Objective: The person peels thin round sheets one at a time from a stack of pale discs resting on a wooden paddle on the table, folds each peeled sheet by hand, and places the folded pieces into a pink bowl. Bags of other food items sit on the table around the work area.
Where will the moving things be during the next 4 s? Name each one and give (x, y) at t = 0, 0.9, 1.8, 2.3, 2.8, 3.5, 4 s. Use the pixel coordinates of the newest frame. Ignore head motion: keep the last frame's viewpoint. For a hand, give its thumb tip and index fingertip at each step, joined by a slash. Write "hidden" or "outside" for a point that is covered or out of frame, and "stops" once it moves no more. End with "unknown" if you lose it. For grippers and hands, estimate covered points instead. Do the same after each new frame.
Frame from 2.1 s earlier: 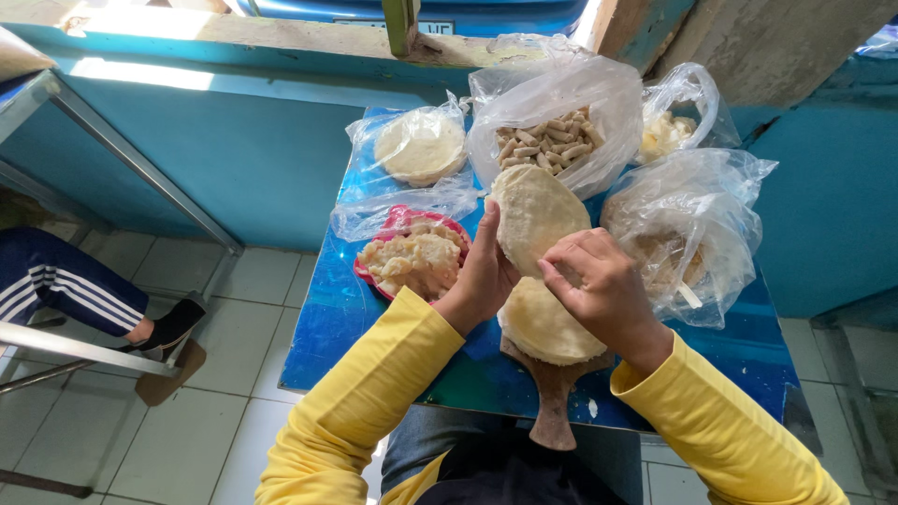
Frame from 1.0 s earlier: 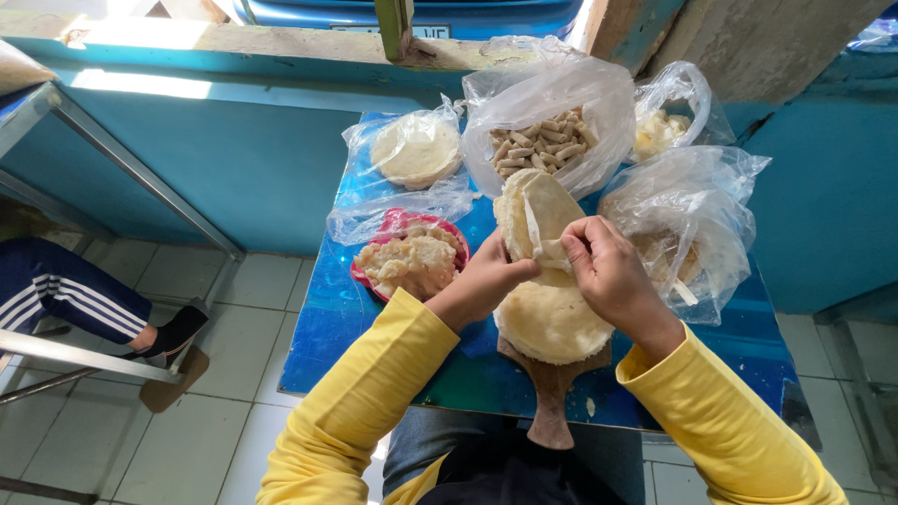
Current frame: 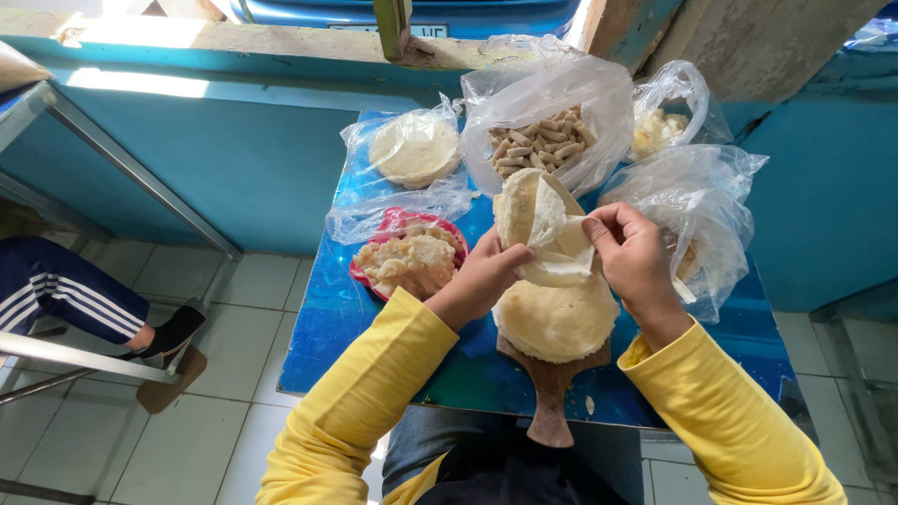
stack of pale round wrappers: (539, 227) (550, 242) (547, 242) (542, 240) (390, 364) (350, 330) (406, 340)
thin pale round wrapper: (560, 238) (575, 250) (568, 248) (573, 241) (616, 333) (612, 275) (554, 292)
left hand: (531, 253)/(540, 221) (540, 268)/(552, 229) (536, 265)/(546, 225) (512, 257)/(530, 223) (326, 398)/(359, 328) (310, 385)/(323, 312) (362, 387)/(380, 322)
right hand: (582, 221)/(580, 224) (609, 209)/(603, 207) (570, 236)/(573, 228) (623, 224)/(611, 218) (642, 293)/(610, 287) (640, 233)/(608, 244) (544, 310)/(537, 279)

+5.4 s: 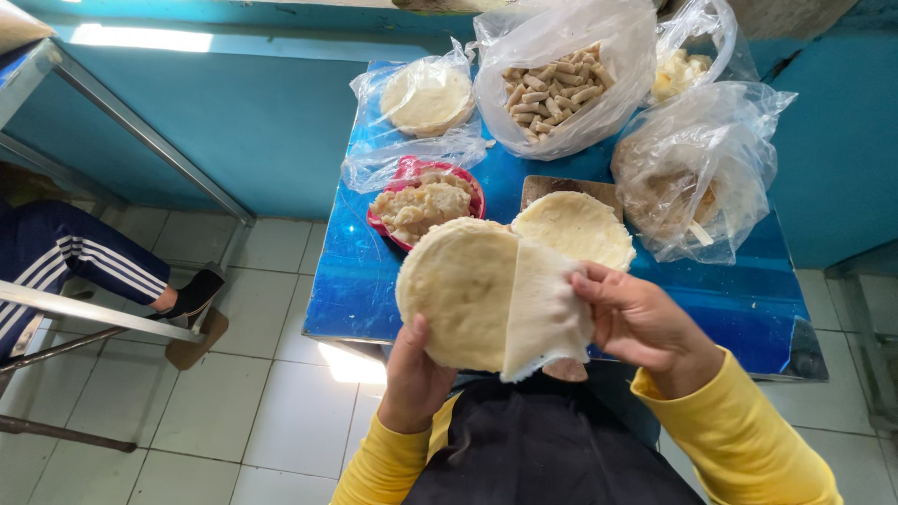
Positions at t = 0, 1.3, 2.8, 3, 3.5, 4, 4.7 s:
stack of pale round wrappers: (469, 295) (439, 281) (496, 294) (497, 294) (500, 297) (499, 300) (511, 333)
thin pale round wrapper: (543, 309) (568, 243) stops
thin pale round wrapper: hidden hidden hidden hidden (501, 297) (502, 300) (590, 276)
left hand: (418, 316)/(450, 283) (389, 305)/(413, 267) (474, 347)/(486, 291) (479, 349)/(489, 294) (493, 354)/(495, 305) (492, 358)/(494, 302) (459, 370)/(486, 328)
right hand: (581, 276)/(558, 272) (589, 270)/(586, 251) (522, 356)/(520, 340) (526, 357)/(522, 341) (528, 354)/(529, 342) (505, 377)/(507, 295) (631, 221)/(595, 232)

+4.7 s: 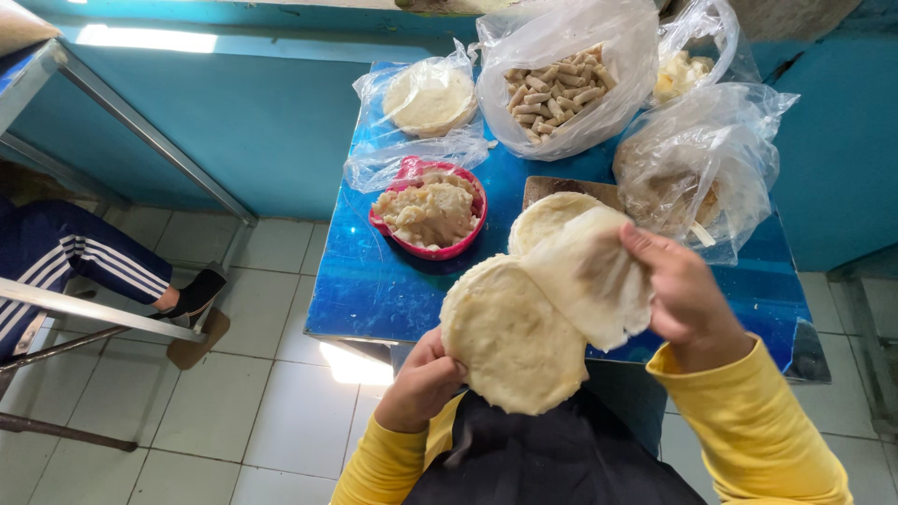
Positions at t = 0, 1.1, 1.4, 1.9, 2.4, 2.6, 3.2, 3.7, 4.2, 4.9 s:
stack of pale round wrappers: (512, 334) (475, 293) (485, 291) (488, 299) (503, 316) (499, 317) (441, 368) (433, 336) (469, 287) (488, 305)
thin pale round wrapper: (592, 276) (571, 241) (571, 241) (571, 241) (571, 241) (571, 241) (571, 241) hidden hidden hidden
thin pale round wrapper: hidden hidden hidden (502, 318) (517, 328) (538, 297) (652, 231) (568, 242) stops
left hand: (460, 370)/(487, 328) (462, 349)/(463, 295) (491, 348)/(479, 288) (491, 350)/(489, 300) (485, 358)/(493, 311) (470, 357)/(480, 310) (376, 387)/(406, 345) (382, 370)/(403, 325) (459, 351)/(452, 296) (489, 344)/(492, 306)
right hand: (633, 222)/(597, 233) (536, 317)/(539, 282) (502, 355)/(506, 340) (531, 292)/(531, 293) (529, 322)/(524, 312) (568, 270)/(552, 277) (699, 178)/(663, 181) (570, 274)/(546, 252) (519, 349)/(522, 320) (525, 303)/(528, 301)

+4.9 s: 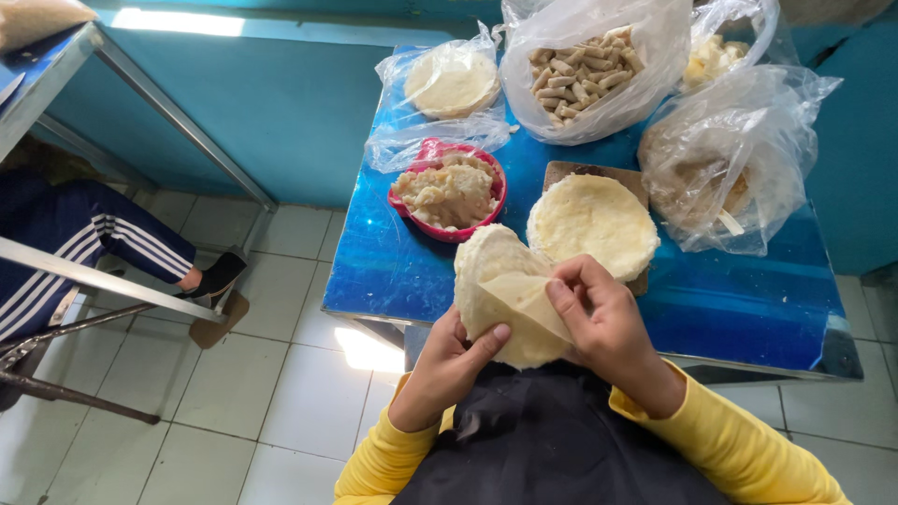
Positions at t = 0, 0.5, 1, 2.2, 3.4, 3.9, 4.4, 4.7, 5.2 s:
stack of pale round wrappers: (505, 292) (503, 294) (511, 329) (504, 290) (503, 298) (516, 328) (467, 311) (472, 305) (506, 293)
thin pale round wrapper: (525, 306) (519, 314) (580, 293) (595, 225) (595, 225) (595, 225) (595, 225) hidden hidden
thin pale round wrapper: hidden hidden hidden hidden (516, 303) (587, 290) (621, 146) (598, 222) (597, 225)
left hand: (505, 330)/(509, 293) (505, 327)/(505, 290) (480, 337)/(493, 310) (493, 342)/(495, 279) (500, 324)/(506, 288) (470, 336)/(489, 301) (431, 325)/(444, 293) (442, 320)/(454, 285) (491, 338)/(494, 282)
right hand: (543, 291)/(546, 290) (504, 356)/(501, 289) (621, 236)/(579, 240) (517, 345)/(523, 319) (533, 312)/(507, 279) (622, 230)/(582, 238) (625, 188)/(602, 171) (579, 256)/(562, 225) (529, 335)/(534, 303)

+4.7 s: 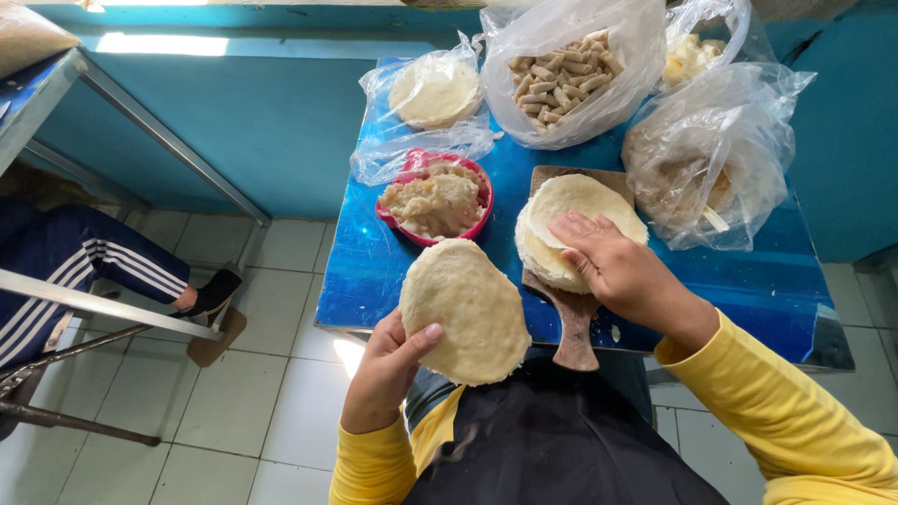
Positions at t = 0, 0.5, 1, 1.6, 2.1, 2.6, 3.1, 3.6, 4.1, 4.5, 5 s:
stack of pale round wrappers: (464, 311) (498, 298) (498, 293) (500, 294) (503, 299) (498, 304) (498, 323) (455, 299) (466, 295) (480, 289) (496, 305)
thin pale round wrapper: hidden hidden hidden hidden (506, 307) (507, 306) (557, 285) (578, 179) (578, 227) stops
left hand: (435, 327)/(446, 292) (485, 343)/(485, 287) (494, 346)/(492, 288) (500, 347)/(497, 290) (498, 347)/(498, 292) (502, 334)/(504, 297) (473, 339)/(487, 307) (435, 319)/(443, 286) (446, 313)/(451, 280) (435, 311)/(468, 284) (497, 330)/(497, 294)
right hand: (568, 257)/(551, 228) (521, 339)/(525, 307) (510, 346)/(511, 332) (516, 354)/(515, 332) (526, 335)/(529, 326) (523, 320)/(505, 277) (624, 232)/(582, 244) (594, 217)/(573, 186) (543, 288)/(542, 222) (506, 345)/(505, 330) (512, 352)/(511, 307)

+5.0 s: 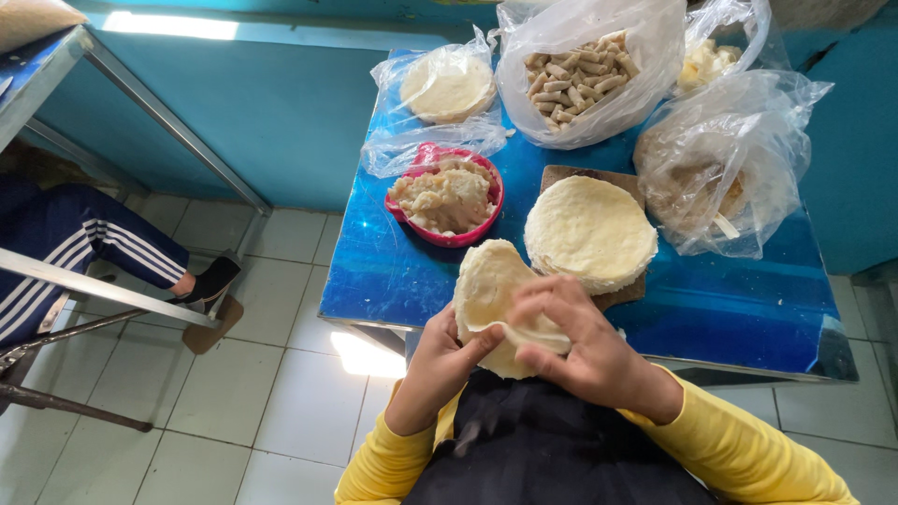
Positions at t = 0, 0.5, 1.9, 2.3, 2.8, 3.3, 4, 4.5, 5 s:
stack of pale round wrappers: (502, 304) (508, 334) (501, 289) stops
thin pale round wrapper: (516, 314) (571, 283) (591, 230) stops
left hand: (502, 329)/(502, 293) (496, 341)/(505, 310) (469, 310)/(492, 276) (485, 336)/(494, 283) (510, 343)/(507, 289) (504, 350)/(508, 295) (507, 340)/(505, 288) (498, 333)/(497, 286) (498, 332)/(499, 287)
right hand: (518, 353)/(518, 307) (609, 234)/(569, 250) (511, 343)/(514, 326) (519, 347)/(520, 328) (529, 344)/(527, 336) (526, 341)/(524, 334) (535, 324)/(535, 326) (535, 356)/(535, 337) (534, 356)/(540, 344)

